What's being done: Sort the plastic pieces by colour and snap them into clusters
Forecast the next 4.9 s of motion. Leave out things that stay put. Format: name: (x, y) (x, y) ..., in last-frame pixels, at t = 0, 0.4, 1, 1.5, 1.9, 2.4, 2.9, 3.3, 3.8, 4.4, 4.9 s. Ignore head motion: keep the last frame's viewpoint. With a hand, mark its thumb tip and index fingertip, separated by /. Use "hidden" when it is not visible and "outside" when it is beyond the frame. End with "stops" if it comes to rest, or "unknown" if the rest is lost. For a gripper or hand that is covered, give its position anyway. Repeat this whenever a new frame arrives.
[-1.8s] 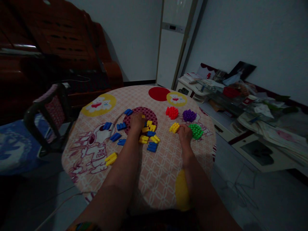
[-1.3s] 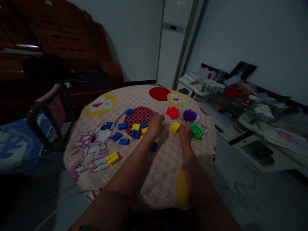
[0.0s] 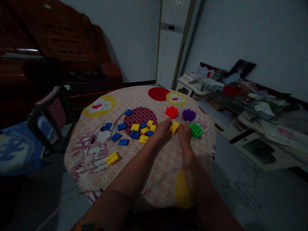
yellow plastic piece: (135, 127) (135, 127) (141, 125) (168, 121) (170, 125) hidden hidden hidden hidden hidden hidden
yellow plastic piece: (143, 139) (143, 139) (143, 139) (143, 139) (143, 139) (145, 139) (153, 124) (166, 123) (168, 126) hidden hidden
yellow plastic piece: (113, 158) (113, 158) (113, 158) (113, 158) (113, 158) (113, 158) (113, 158) (113, 158) (113, 158) (114, 162) (153, 135)
left hand: (169, 130)/(172, 125) (138, 124)/(137, 121) (138, 124)/(139, 121) (167, 121)/(169, 119) (169, 121)/(171, 119) (144, 139)/(146, 135) (156, 128)/(154, 124) (165, 127)/(166, 122) (160, 126)/(163, 119) (111, 160)/(111, 156) (154, 136)/(154, 134)

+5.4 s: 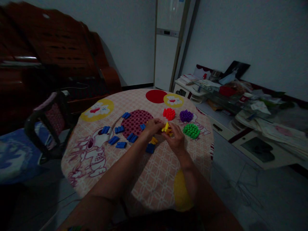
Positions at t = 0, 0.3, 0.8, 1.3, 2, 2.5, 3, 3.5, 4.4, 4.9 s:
yellow plastic piece: (166, 128) (167, 128) (166, 128) (179, 129) (176, 130) hidden hidden hidden hidden hidden
yellow plastic piece: (145, 132) (145, 132) (145, 132) (145, 132) (145, 131) (148, 128) (160, 134) (167, 132) hidden hidden
left hand: (166, 124)/(164, 125) (168, 125)/(166, 129) (167, 126)/(165, 128) (150, 119)/(147, 121) (143, 130)/(143, 129) (146, 127)/(148, 125) (158, 136)/(162, 135) (167, 134)/(167, 132) (158, 129)/(158, 127) (154, 129)/(155, 126)
right hand: (163, 132)/(167, 121) (166, 132)/(168, 122) (166, 132)/(166, 123) (177, 131)/(179, 129) (180, 130)/(176, 129) (181, 130)/(177, 128) (181, 130)/(176, 131) stops

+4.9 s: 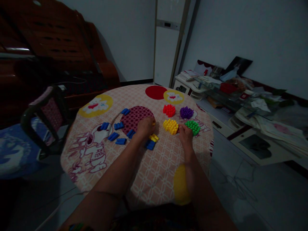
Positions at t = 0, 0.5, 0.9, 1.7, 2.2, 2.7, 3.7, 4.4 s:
yellow plastic piece: (154, 124) (167, 131) (170, 131) hidden hidden hidden hidden hidden
yellow plastic piece: (149, 121) (149, 121) (149, 121) (156, 121) (164, 124) hidden hidden hidden
yellow plastic piece: (154, 138) (154, 138) (154, 138) (154, 138) (154, 138) (155, 139) (160, 127) (169, 132)
left hand: (154, 126)/(155, 123) (163, 131)/(169, 130) (168, 131)/(172, 131) (153, 122)/(156, 121) (161, 128)/(164, 125) (151, 142)/(155, 137) (155, 127)/(161, 127) (165, 134)/(169, 132)

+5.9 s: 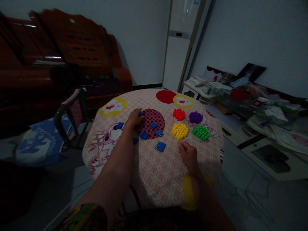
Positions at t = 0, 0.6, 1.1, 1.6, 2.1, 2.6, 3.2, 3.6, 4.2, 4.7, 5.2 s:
blue plastic piece: (140, 114) (151, 128) (165, 145) (185, 150) (193, 147) (193, 148) (194, 150) (194, 151) stops
blue plastic piece: (144, 135) (145, 134) (149, 131) (149, 131) (149, 129) (155, 133) (179, 149) (187, 150) (182, 153) (188, 151) (191, 155)
blue plastic piece: (161, 146) (165, 154) (171, 158) stops
left hand: (143, 117)/(144, 111) (142, 128)/(146, 123) (162, 141)/(163, 137) (173, 149)/(175, 146) (150, 128)/(150, 125) (154, 133)/(154, 129) (177, 148)/(180, 143) (183, 147)/(183, 144) (177, 149)/(182, 147) (183, 150)/(185, 148) (189, 154)/(190, 153)
right hand: (179, 145)/(177, 147) (163, 156)/(161, 149) (174, 149)/(172, 143) (185, 146)/(184, 142) (190, 145)/(191, 141) (192, 146)/(192, 141) (198, 145)/(193, 147) (198, 145)/(194, 148) (199, 145)/(194, 150) (200, 145)/(194, 148) (205, 147)/(199, 147)

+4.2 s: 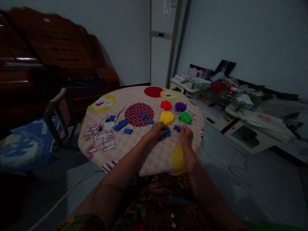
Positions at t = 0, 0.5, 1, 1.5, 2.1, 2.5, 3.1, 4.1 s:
blue plastic piece: (168, 133) (172, 130) (175, 133) (175, 129) (175, 129) (175, 130) (175, 129) hidden
blue plastic piece: (159, 136) (159, 136) (159, 136) (159, 136) (159, 136) (159, 136) (159, 136) (169, 131)
left hand: (165, 132)/(169, 131) (169, 131)/(171, 130) (175, 134)/(176, 133) (175, 130)/(175, 129) (174, 130)/(175, 129) (174, 131)/(174, 129) (178, 134)/(175, 124) (168, 135)/(171, 130)

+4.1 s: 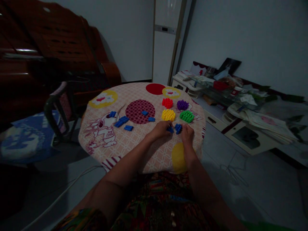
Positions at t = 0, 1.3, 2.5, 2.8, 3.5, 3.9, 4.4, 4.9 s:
blue plastic piece: (113, 114) (113, 114) (113, 114) (113, 114) (119, 113) (128, 116) (138, 119) (138, 119)
blue plastic piece: (124, 119) (128, 117) (173, 125) (174, 129) hidden hidden hidden hidden
blue plastic piece: (119, 123) (119, 123) (119, 123) (119, 123) (120, 124) (124, 123) (129, 122) (129, 122)
blue plastic piece: (152, 119) (152, 119) (152, 119) (152, 119) (152, 119) (152, 119) (156, 123) (160, 124)
left hand: (169, 134)/(172, 128) (133, 120)/(130, 117) (170, 128)/(169, 127) (172, 130)/(173, 130) (124, 114)/(122, 110) (147, 115)/(148, 111) (156, 126)/(157, 124) (159, 127)/(160, 126)

